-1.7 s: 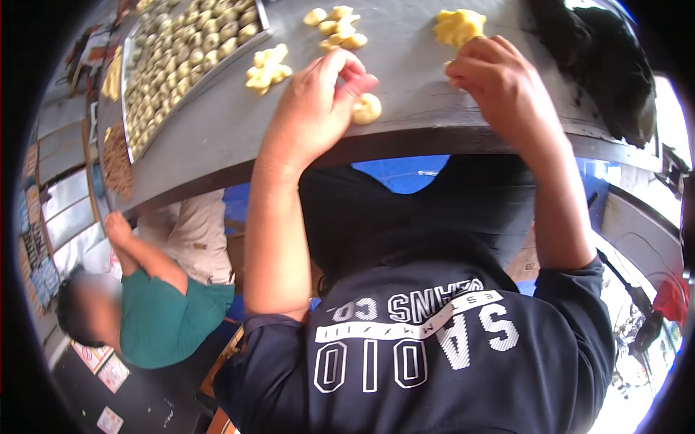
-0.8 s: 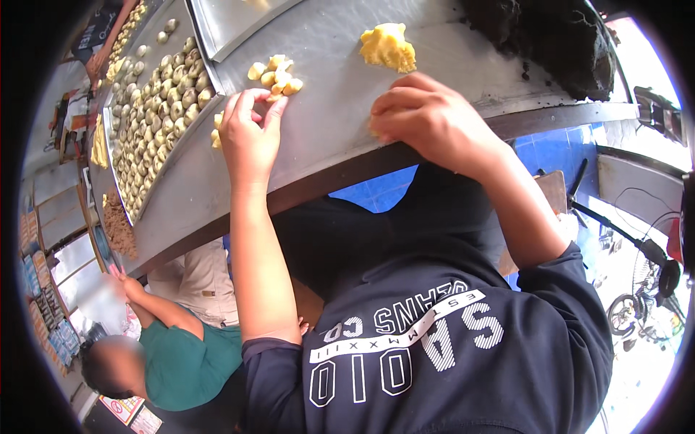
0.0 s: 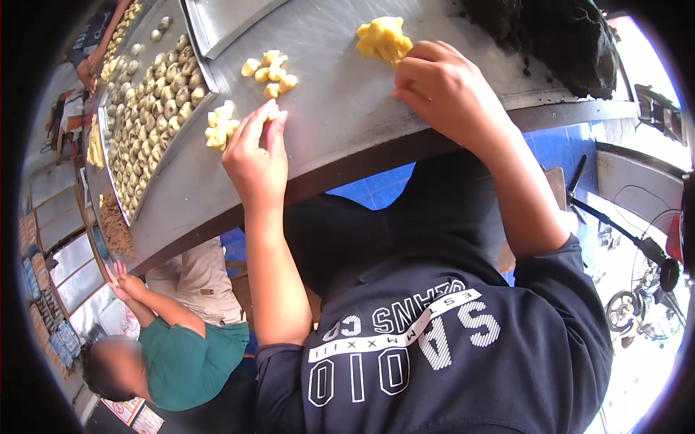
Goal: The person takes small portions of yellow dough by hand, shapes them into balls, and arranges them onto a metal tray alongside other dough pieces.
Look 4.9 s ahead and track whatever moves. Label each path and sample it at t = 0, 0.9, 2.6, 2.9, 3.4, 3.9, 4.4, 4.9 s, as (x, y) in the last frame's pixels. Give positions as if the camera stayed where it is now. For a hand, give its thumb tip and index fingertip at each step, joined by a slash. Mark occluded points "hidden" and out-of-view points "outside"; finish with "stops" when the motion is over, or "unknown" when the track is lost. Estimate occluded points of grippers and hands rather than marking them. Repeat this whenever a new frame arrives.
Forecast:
yellow filling lump: (383, 39) (383, 39) (383, 39) (383, 39) (383, 39) (383, 39) (374, 61) (395, 52)
pale dough piece: (273, 112) (285, 148) (306, 141) (326, 157) (313, 135) (345, 167) (290, 150) (307, 143)
small yellow filling portion: hidden (402, 81) (317, 139) hidden hidden hidden hidden hidden
left hand: (281, 116)/(267, 103) (297, 95)/(278, 99) (334, 139)/(313, 126) (370, 174)/(340, 145) (307, 124)/(321, 119) (379, 183)/(345, 159) (335, 151)/(308, 150) (326, 134)/(327, 117)
right hand: (400, 91)/(404, 78) (401, 94)/(407, 77) (333, 150)/(321, 137) (337, 149)/(318, 120) (407, 79)/(407, 74) (346, 152)/(337, 102) (386, 72)/(372, 59) (397, 77)/(384, 49)

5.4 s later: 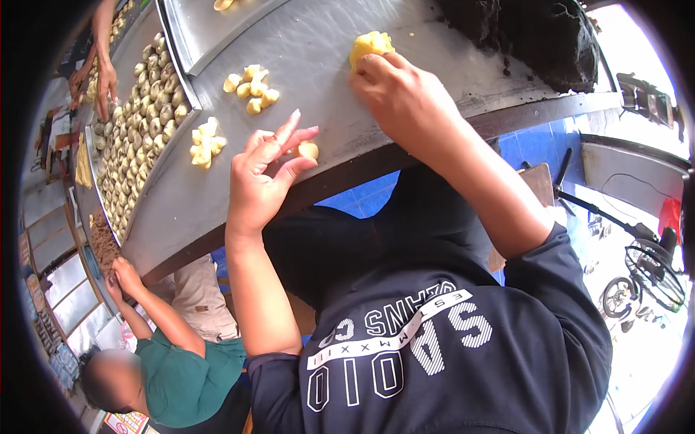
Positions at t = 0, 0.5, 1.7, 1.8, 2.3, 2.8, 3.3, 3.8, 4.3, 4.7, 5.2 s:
pale dough piece: hidden hidden (229, 89) (225, 91) (297, 158) (275, 156) (280, 155) (286, 154) (290, 148) (282, 144) (301, 177)
small yellow filling portion: hidden hidden hidden (375, 94) (383, 95) (390, 95) (388, 88) (399, 94) (317, 129) (293, 145) hidden
left hand: (309, 155)/(304, 113) (312, 155)/(299, 118) (222, 84)/(213, 77) (227, 89)/(222, 82) (297, 157)/(288, 142) (294, 167)/(285, 152) (335, 86)/(320, 96) (264, 133)/(253, 129) (270, 140)/(259, 126) (302, 144)/(296, 131) (349, 190)/(314, 169)
right hand: (377, 97)/(363, 88) (366, 99)/(366, 96) (365, 115)/(367, 111) (372, 118)/(369, 111) (370, 96)/(375, 92) (386, 98)/(388, 86) (391, 92)/(396, 85) (398, 92)/(406, 84) (334, 146)/(326, 126) (311, 150)/(301, 143) (311, 163)/(297, 133)

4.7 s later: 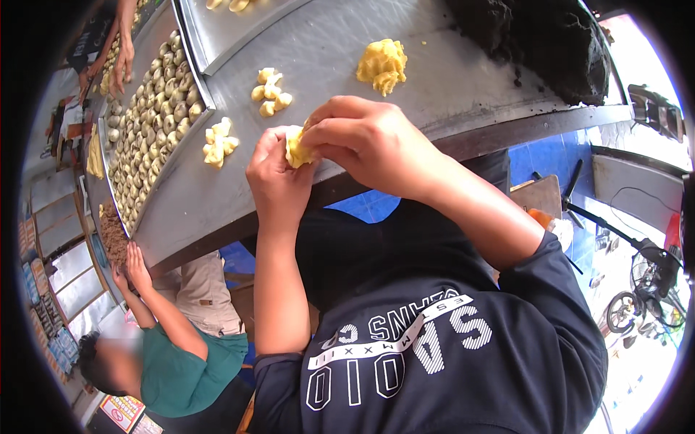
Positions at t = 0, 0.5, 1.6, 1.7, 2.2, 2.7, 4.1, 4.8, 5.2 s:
yellow filling lump: (382, 64) (382, 64) (382, 64) (382, 64) (382, 64) (352, 108) hidden (309, 35) (372, 82)
pale dough piece: (293, 146) (311, 180) (315, 175) (312, 171) (222, 182) hidden (271, 174) (286, 163) (298, 159)
left hand: (312, 147)/(307, 134) (358, 194)/(324, 172) (348, 173)/(327, 155) (344, 169)/(323, 155) (242, 169)/(240, 168) (189, 196)/(203, 191) (245, 149)/(275, 166) (267, 137)/(286, 142) (310, 140)/(291, 109)
right hand: (321, 154)/(312, 147) (321, 166)/(307, 137) (318, 169)/(299, 128) (324, 157)/(316, 116) (324, 159)/(316, 154) (393, 123)/(371, 110) (381, 83)/(373, 80) (326, 35)/(322, 37) (384, 110)/(369, 96)

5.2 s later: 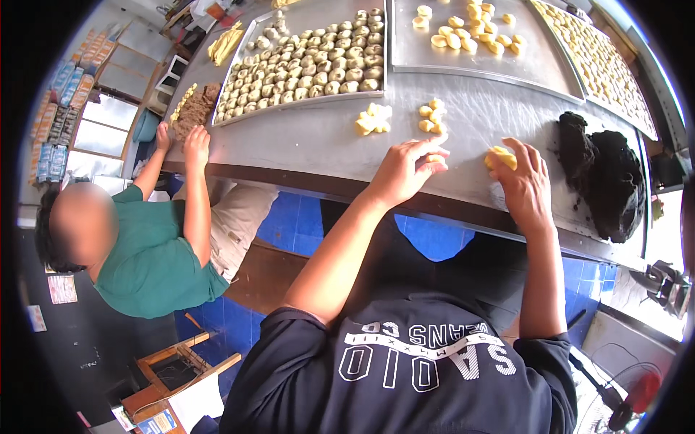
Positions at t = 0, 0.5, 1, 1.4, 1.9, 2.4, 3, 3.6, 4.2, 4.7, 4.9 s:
yellow filling lump: (501, 158) (509, 149) stops
pale dough piece: hidden hidden hidden hidden hidden hidden hidden hidden hidden (433, 144) (428, 163)
small yellow filling portion: hidden hidden (489, 171) (488, 170) (488, 170) (487, 168) (486, 171) (494, 174) (488, 177) (507, 179) (504, 177)
left hand: (444, 166)/(446, 138) (436, 183)/(449, 155) (438, 180)/(444, 151) (431, 173)/(423, 169) (445, 149)/(433, 150) (421, 107)/(414, 98) (277, 179)/(284, 167) (287, 170)/(297, 162) (285, 167)/(280, 154) (429, 147)/(429, 141) (432, 171)/(433, 161)
right hand: (494, 180)/(492, 166) (511, 175)/(503, 160) (497, 189)/(492, 177) (487, 168)/(489, 160) (489, 183)/(488, 178) (485, 182)/(489, 164) (490, 181)/(491, 165) (498, 182)/(499, 167) (492, 191)/(490, 182) (499, 197)/(503, 185) (504, 190)/(512, 172)

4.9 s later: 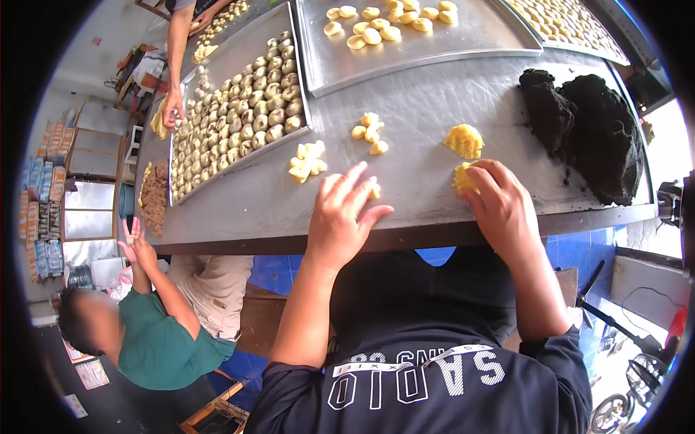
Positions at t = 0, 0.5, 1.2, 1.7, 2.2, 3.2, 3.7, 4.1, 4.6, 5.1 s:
pale dough piece: (372, 191) (375, 205) hidden hidden hidden (395, 171) (394, 223) (397, 204) (388, 196) (401, 231)
small yellow filling portion: (464, 178) (469, 191) (464, 171) (470, 182) (452, 182) (405, 182) (397, 219) hidden hidden hidden
left hand: (381, 197)/(377, 187) (383, 212)/(379, 196) (381, 211)/(381, 198) (394, 196)/(388, 181) (447, 192)/(430, 190) (375, 182)/(366, 156) (424, 263)/(408, 211) (426, 227)/(402, 199) (394, 189)/(398, 186) (430, 247)/(411, 227)
right hand: (469, 192)/(471, 169) (465, 196)/(472, 187) (465, 186)/(466, 169) (475, 192)/(475, 184) (466, 178)/(466, 172) (415, 200)/(413, 185) (413, 231)/(405, 212) (446, 184)/(442, 162) (452, 181)/(457, 175) (410, 226)/(408, 190)

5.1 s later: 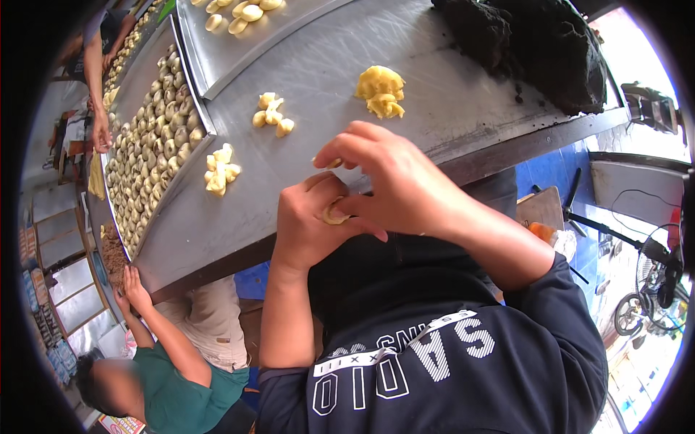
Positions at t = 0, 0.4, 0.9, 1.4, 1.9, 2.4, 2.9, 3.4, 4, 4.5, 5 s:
yellow filling lump: (380, 89) (365, 96) (394, 103) (392, 98) (390, 85) stops
pale dough piece: (337, 212) (294, 191) (308, 189) (328, 180) (321, 192) (318, 193) (316, 195) hidden hidden hidden hidden
pale dough piece: hidden hidden hidden hidden hidden hidden hidden (275, 136) (292, 166) (297, 182) (293, 180)
small yellow filling portion: hidden hidden hidden hidden (394, 130) (407, 108) (419, 89) (430, 73) (387, 113) (397, 136) (407, 132)
left hand: (379, 216)/(348, 203) (336, 194)/(313, 191) (324, 179)/(322, 191) (331, 184)/(325, 140) (331, 190)/(317, 154) (313, 191)/(307, 188) (299, 178)/(295, 177) (282, 133)/(266, 128) (297, 170)/(290, 161) (303, 187)/(291, 173) (312, 199)/(302, 181)
right hand: (344, 203)/(326, 164) (376, 100)/(364, 76) (421, 125)/(405, 108) (411, 130)/(396, 123) (402, 139)/(395, 127) (392, 130)/(393, 128) (397, 141)/(392, 135) (446, 83)/(443, 77) (402, 130)/(391, 112) (410, 142)/(411, 126) (403, 146)/(407, 131)

